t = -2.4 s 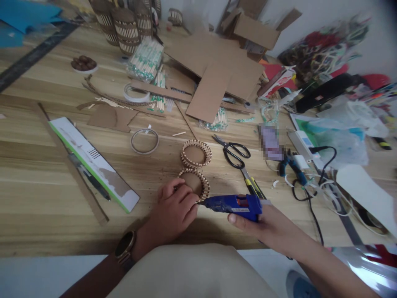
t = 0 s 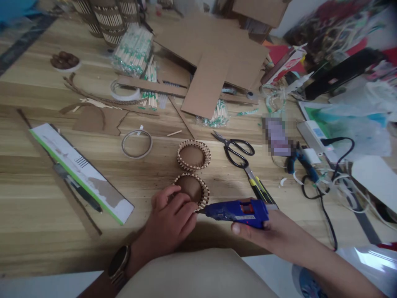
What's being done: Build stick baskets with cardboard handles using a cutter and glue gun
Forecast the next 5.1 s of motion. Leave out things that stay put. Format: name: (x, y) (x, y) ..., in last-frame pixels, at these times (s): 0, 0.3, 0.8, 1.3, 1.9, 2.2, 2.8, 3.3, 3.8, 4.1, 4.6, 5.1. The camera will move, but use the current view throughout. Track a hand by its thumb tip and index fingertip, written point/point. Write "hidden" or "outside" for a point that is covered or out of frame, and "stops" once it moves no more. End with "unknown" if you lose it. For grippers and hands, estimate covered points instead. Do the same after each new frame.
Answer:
blue hot glue gun: (241, 211) (241, 212) (240, 212) (240, 212) (241, 213) (241, 213) (242, 212) (241, 210) (248, 209) (256, 197) (242, 191) (243, 190)
right hand: (226, 222)/(225, 228) (227, 223)/(227, 230) (226, 224)/(226, 230) (226, 221)/(227, 228) (226, 223)/(231, 230) (225, 223)/(224, 226) (228, 222)/(230, 229) (228, 223)/(227, 226) (238, 219)/(241, 223) (246, 199)/(242, 210) (240, 198)/(238, 201) (215, 216)/(205, 202)

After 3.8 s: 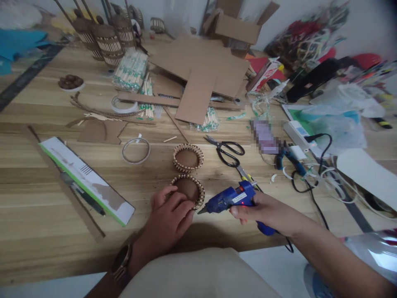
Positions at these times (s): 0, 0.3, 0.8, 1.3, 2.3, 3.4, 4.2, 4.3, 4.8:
blue hot glue gun: (234, 198) (242, 189) (232, 186) stops
left hand: (189, 206)/(193, 208) (189, 207)/(193, 208) (189, 206)/(191, 211) (189, 208)/(191, 211) (194, 213)/(192, 214) (194, 211)/(194, 215) (191, 211)/(193, 216) (191, 211)/(194, 217) (195, 212)/(193, 217)
right hand: (227, 209)/(233, 215) (234, 191)/(234, 204) (231, 192)/(231, 197) (210, 211)/(200, 199) (199, 206)/(196, 202) (250, 134)/(267, 132) (249, 137)/(271, 128) (248, 136)/(270, 128) (255, 128)/(271, 121)

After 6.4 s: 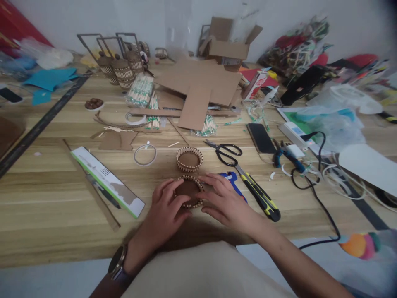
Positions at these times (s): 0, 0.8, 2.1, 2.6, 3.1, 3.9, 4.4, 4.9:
round stick basket with cardboard base: (190, 190) (190, 192) (184, 185) (186, 174) (178, 175) (186, 171) stops
round stick basket with cardboard base: (189, 159) (189, 159) (180, 148) (192, 136) (192, 136) (174, 132) (166, 132) (166, 132)
long narrow cardboard strip: (91, 185) (91, 185) (91, 185) (91, 185) (91, 185) (91, 185) (79, 183) (86, 188)
left hand: (187, 207)/(188, 200) (184, 204)/(184, 200) (175, 196)/(176, 198) (179, 185)/(182, 184) (163, 195)/(160, 175) (180, 185)/(184, 172) (118, 204)/(119, 203) (105, 218)/(107, 213)
right hand: (202, 206)/(196, 197) (191, 208)/(189, 210) (189, 154)/(187, 157) (201, 141)/(198, 143) (218, 172)/(218, 171) (183, 140)/(185, 141) (209, 163)/(210, 165) (213, 195)/(213, 195)

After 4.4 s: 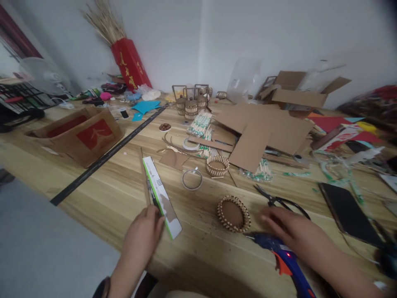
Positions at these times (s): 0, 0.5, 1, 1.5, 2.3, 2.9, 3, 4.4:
round stick basket with cardboard base: (233, 214) (233, 214) (233, 214) (233, 213) (230, 204) stops
long narrow cardboard strip: (146, 186) (147, 192) (131, 197) (111, 104) (212, 103) (250, 107) (237, 106) (259, 106)
left hand: (161, 216)/(161, 215) (147, 223)/(149, 220) (131, 210)/(131, 213) (135, 186)/(144, 181) (218, 210)/(223, 212) (227, 215)/(231, 218) stops
right hand: (261, 215)/(260, 218) (264, 262)/(262, 262) (249, 252)/(243, 235) (240, 232)/(235, 225) (244, 218)/(241, 217) (247, 216)/(240, 214) (245, 217)/(240, 215) (234, 218)/(231, 213)

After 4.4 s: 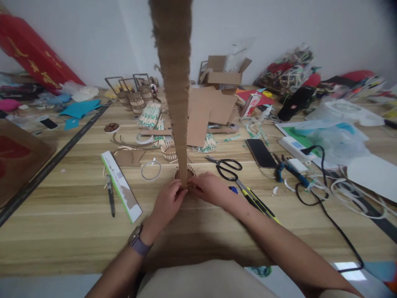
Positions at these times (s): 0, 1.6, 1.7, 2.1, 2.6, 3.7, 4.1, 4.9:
blue hot glue gun: (233, 190) (233, 190) (233, 190) (233, 190) (233, 190) (220, 204) (213, 200) (213, 192)
long narrow cardboard strip: (177, 87) (172, 84) (166, 84) (177, 87) (191, 86) (183, 97) (213, 100) (205, 103)
left hand: (184, 189)/(187, 190) (184, 189)/(186, 190) (183, 188)/(185, 190) (183, 188)/(186, 188) (184, 187)/(186, 188) (169, 179)/(172, 180) (180, 186)/(182, 182) (188, 184)/(188, 181)
right hand: (191, 188)/(190, 186) (191, 192)/(173, 165) (190, 191)/(173, 167) (188, 193)/(174, 166) (191, 187)/(181, 160) (217, 219)/(215, 212) (209, 212)/(210, 210) (211, 203)/(211, 204)

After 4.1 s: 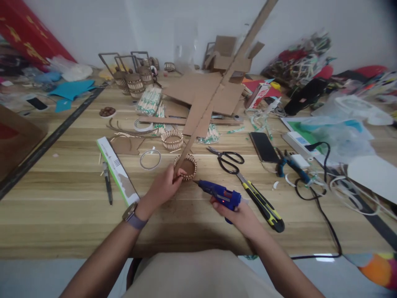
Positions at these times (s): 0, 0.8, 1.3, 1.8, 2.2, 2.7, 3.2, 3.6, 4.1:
long narrow cardboard strip: (222, 84) (214, 88) (214, 93) (214, 95) (215, 94) (214, 94) (215, 93) (208, 93) (206, 93)
left hand: (181, 177)/(182, 173) (189, 175)/(189, 172) stops
right hand: (211, 204)/(211, 202) (213, 195)/(213, 196) (211, 193)/(213, 197) (212, 192)/(215, 198) (211, 193)/(213, 198) (212, 194)/(212, 196) (212, 193)/(212, 194) (218, 195)/(222, 201) (212, 195)/(217, 203)

